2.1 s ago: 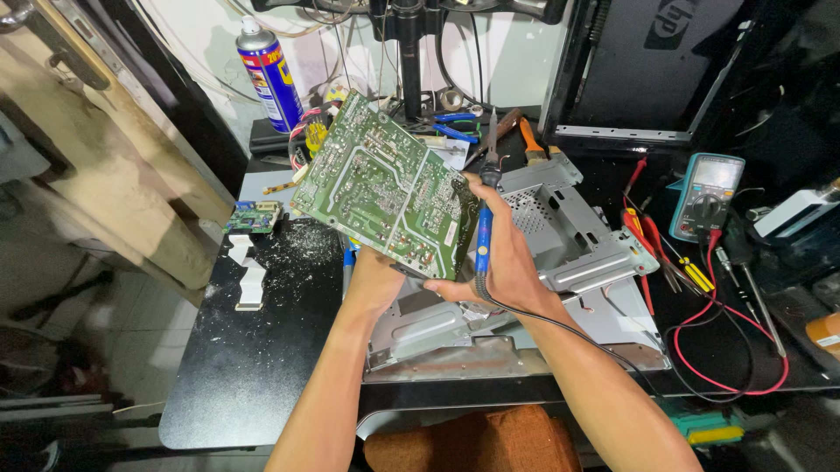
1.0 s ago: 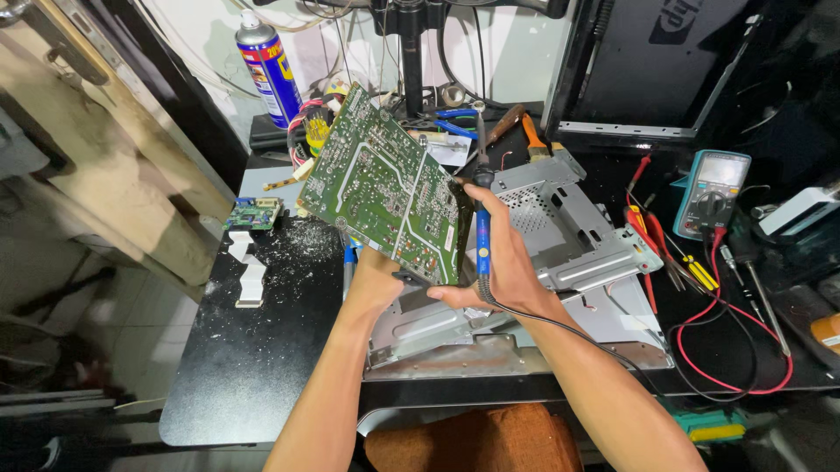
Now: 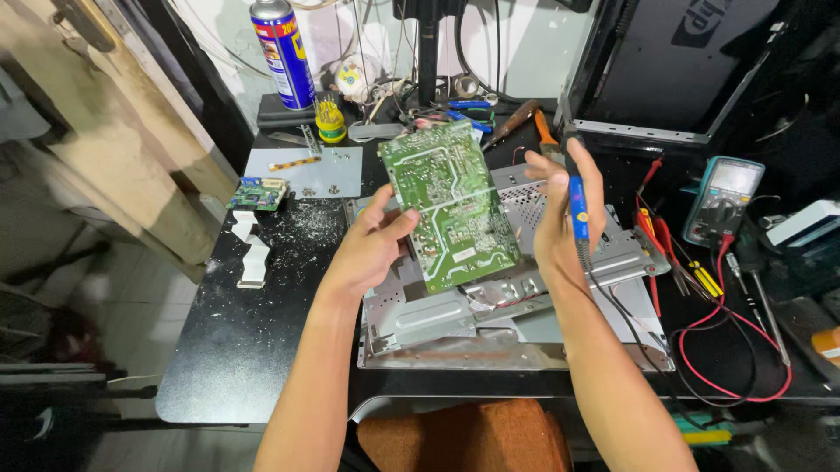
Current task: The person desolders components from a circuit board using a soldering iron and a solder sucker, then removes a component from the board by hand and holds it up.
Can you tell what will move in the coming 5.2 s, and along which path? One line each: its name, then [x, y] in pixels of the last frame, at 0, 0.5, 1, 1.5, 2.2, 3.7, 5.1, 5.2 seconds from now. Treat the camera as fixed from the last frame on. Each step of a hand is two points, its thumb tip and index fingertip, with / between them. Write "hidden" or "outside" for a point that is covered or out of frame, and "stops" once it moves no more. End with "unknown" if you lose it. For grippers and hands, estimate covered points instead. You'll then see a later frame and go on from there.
large green circuit board: [449, 205] [465, 233] stops
blue-handled soldering iron: [574, 177] [559, 170] [551, 183] [542, 193] [533, 199] stops
blue and yellow solder spool: hidden [373, 220] [372, 220] [372, 220] [425, 229] [426, 231] [371, 213] [371, 213]
left hand: [412, 212]/[411, 181] [440, 226]/[446, 210] [409, 216]/[395, 210] [388, 233]/[377, 202] [445, 243]/[434, 213] [449, 243]/[433, 217] [386, 206]/[384, 201] [384, 203]/[386, 200]
right hand: [558, 175]/[574, 145] [565, 170]/[559, 164] [569, 164]/[553, 168] [554, 175]/[602, 158] [540, 183]/[586, 157] [531, 184]/[578, 155] [539, 183]/[583, 158] [540, 183]/[583, 158]

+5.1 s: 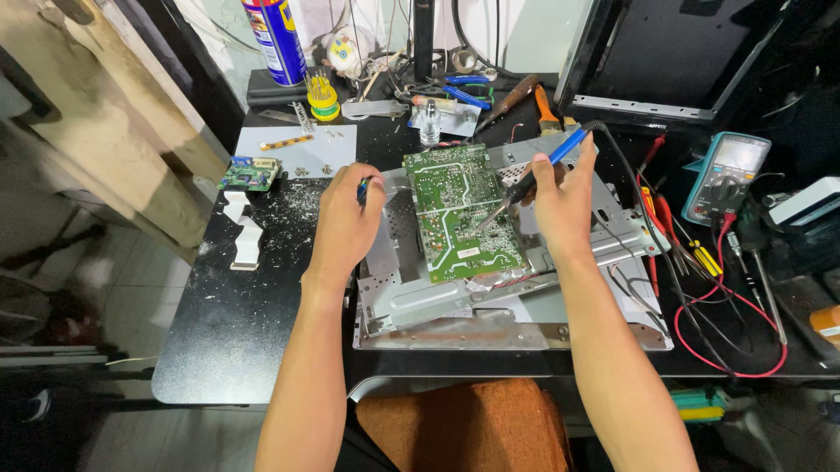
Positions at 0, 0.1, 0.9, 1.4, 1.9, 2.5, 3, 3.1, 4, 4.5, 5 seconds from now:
blue-handled soldering iron: [532, 177] [532, 177] [532, 176] [553, 202] [551, 215] [541, 217] [542, 216] [542, 216] [548, 213] [546, 214] [564, 212]
blue and yellow solder spool: [364, 191] [364, 191] [366, 202] [370, 206] [412, 241] [413, 238] [413, 237] [413, 237] [413, 236] [415, 239] [425, 236]
left hand: [379, 183]/[377, 178] [377, 181]/[379, 177] [384, 208]/[378, 182] [384, 208]/[388, 188] [435, 248]/[440, 238] [437, 250]/[440, 240] [436, 249]/[441, 240] [436, 248]/[439, 239] [440, 246]/[443, 234] [442, 252]/[444, 239] [451, 251]/[453, 236]
right hand: [540, 158]/[586, 130] [541, 157]/[587, 130] [539, 156]/[588, 128] [560, 185]/[606, 153] [559, 199]/[591, 179] [552, 200]/[590, 177] [553, 199]/[591, 177] [552, 199]/[592, 177] [559, 198]/[600, 177] [554, 197]/[597, 175] [576, 194]/[618, 177]

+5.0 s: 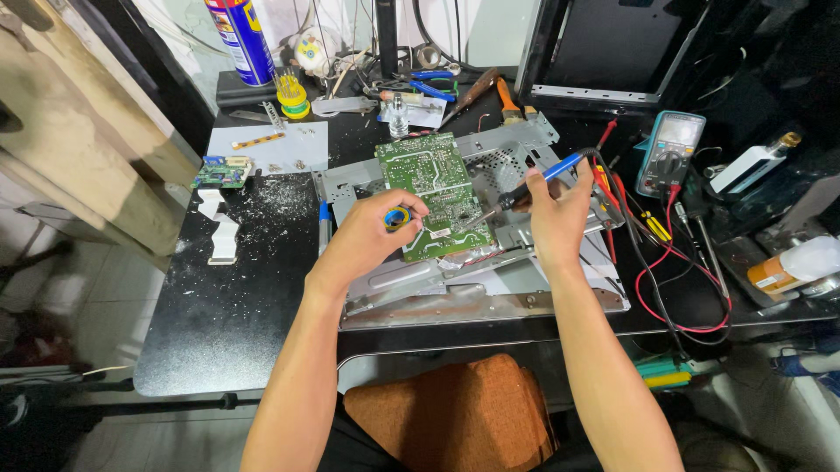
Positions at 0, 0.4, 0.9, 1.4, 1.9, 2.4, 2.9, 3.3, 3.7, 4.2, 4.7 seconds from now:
blue and yellow solder spool: [396, 218] [397, 219] [398, 220] [398, 221] [390, 218] [384, 216] [342, 209] [335, 225] stops
blue and silver solder sucker: [324, 223] [324, 223] [324, 223] [324, 223] [324, 223] [324, 223] [324, 226] [324, 229] [324, 232] [302, 161] [365, 168]
left hand: [421, 228]/[422, 214] [421, 229]/[422, 214] [422, 229]/[423, 216] [423, 231]/[423, 217] [414, 228]/[417, 216] [413, 223]/[414, 212] [360, 212]/[351, 192] [309, 211]/[307, 191] [328, 245]/[315, 234] [299, 185]/[311, 188] [349, 165]/[364, 138]
right hand: [534, 171]/[571, 154] [526, 174]/[564, 154] [525, 176]/[565, 156] [525, 174]/[566, 155] [525, 176]/[565, 156] [525, 178]/[558, 160] [527, 181]/[565, 162] [528, 179]/[565, 161] [534, 176]/[571, 159] [534, 193]/[578, 166] [534, 193]/[580, 170]

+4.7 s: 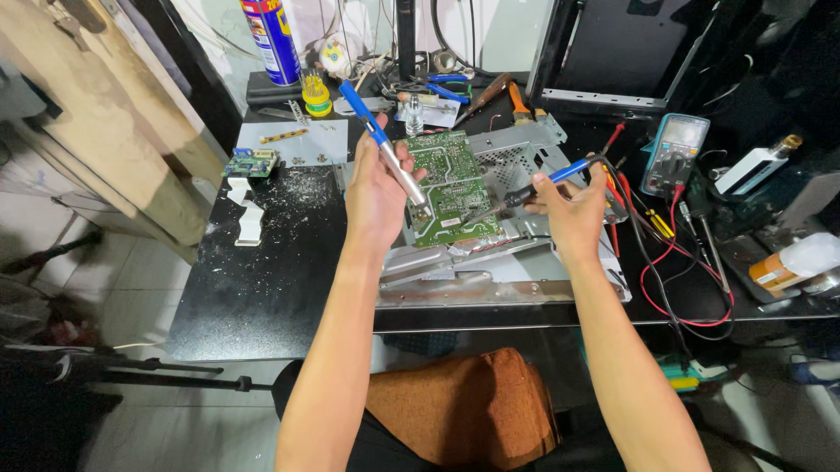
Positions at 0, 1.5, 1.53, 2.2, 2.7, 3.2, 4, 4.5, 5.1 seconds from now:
blue and silver solder sucker: [385, 147] [392, 188] [392, 189] [403, 189] [407, 189] [417, 189] [361, 157] [328, 173] [264, 179]
left hand: [371, 142]/[385, 119] [392, 187]/[374, 162] [393, 187]/[375, 162] [404, 188]/[391, 167] [409, 189]/[396, 168] [422, 193]/[409, 169] [350, 148]/[351, 120] [259, 144]/[324, 180] [252, 162]/[274, 169]
right hand: [540, 177]/[583, 158] [540, 176]/[590, 156] [540, 176]/[590, 157] [540, 176]/[591, 157] [540, 177]/[591, 157] [541, 178]/[591, 158] [554, 176]/[612, 154] [533, 172]/[582, 137] [531, 164]/[570, 130]

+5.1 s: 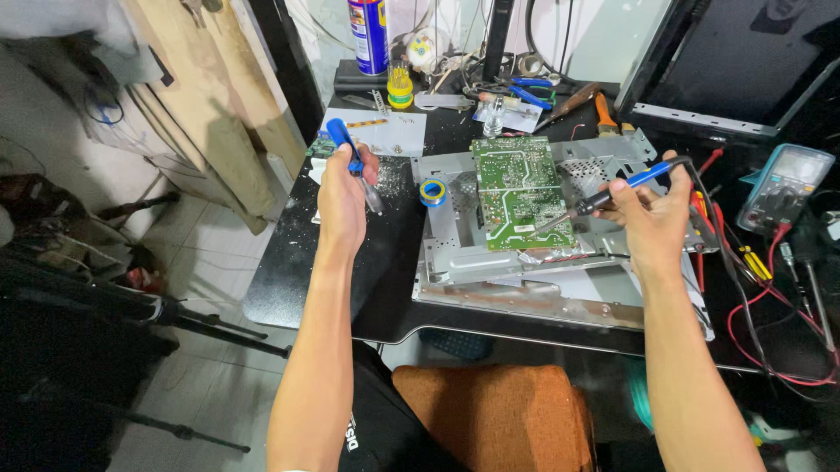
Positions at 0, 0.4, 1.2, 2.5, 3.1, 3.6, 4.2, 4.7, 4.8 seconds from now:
blue-handled soldering iron: [606, 197] [599, 201] [595, 204] stops
blue and silver solder sucker: [356, 165] [414, 163] [457, 186] [455, 188] [455, 188] [461, 188] [469, 189] [477, 191] [482, 192]
left hand: [345, 147]/[363, 157] [409, 156]/[408, 136] [452, 176]/[449, 169] [453, 178]/[448, 170] [454, 178]/[449, 170] [461, 179]/[454, 171] [471, 180]/[462, 169] [485, 186]/[475, 171] [491, 190]/[481, 174]
right hand: [619, 183]/[668, 153] [614, 190]/[652, 168] [608, 191]/[646, 178] [603, 189]/[640, 181] stops

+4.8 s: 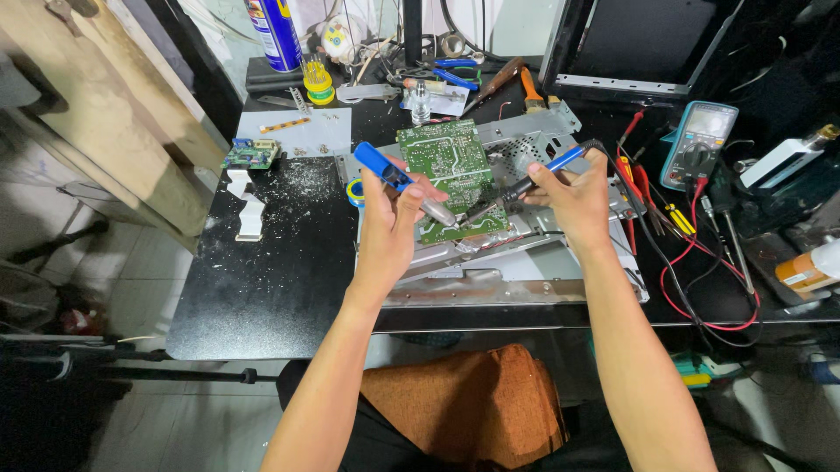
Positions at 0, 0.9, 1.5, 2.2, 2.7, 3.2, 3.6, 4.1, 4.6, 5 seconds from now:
blue-handled soldering iron: [525, 184] [553, 169] [552, 166] [551, 161] [541, 158] [534, 161] [529, 149] [522, 145] stops
blue and silver solder sucker: [406, 186] [301, 163] [262, 177] [266, 166] [356, 123] [378, 136] stops
left hand: [414, 184]/[403, 167] [260, 152]/[303, 145] [258, 169]/[276, 178] [246, 153]/[269, 150] [338, 108]/[344, 95] [374, 126]/[372, 115] stops
right hand: [534, 165]/[569, 154] [563, 156]/[600, 147] [562, 153]/[599, 145] [561, 151]/[586, 137] [551, 146]/[571, 134] [543, 146]/[565, 136] [541, 126]/[579, 99] [533, 122]/[573, 92] [529, 126]/[564, 97] [527, 127]/[546, 96]

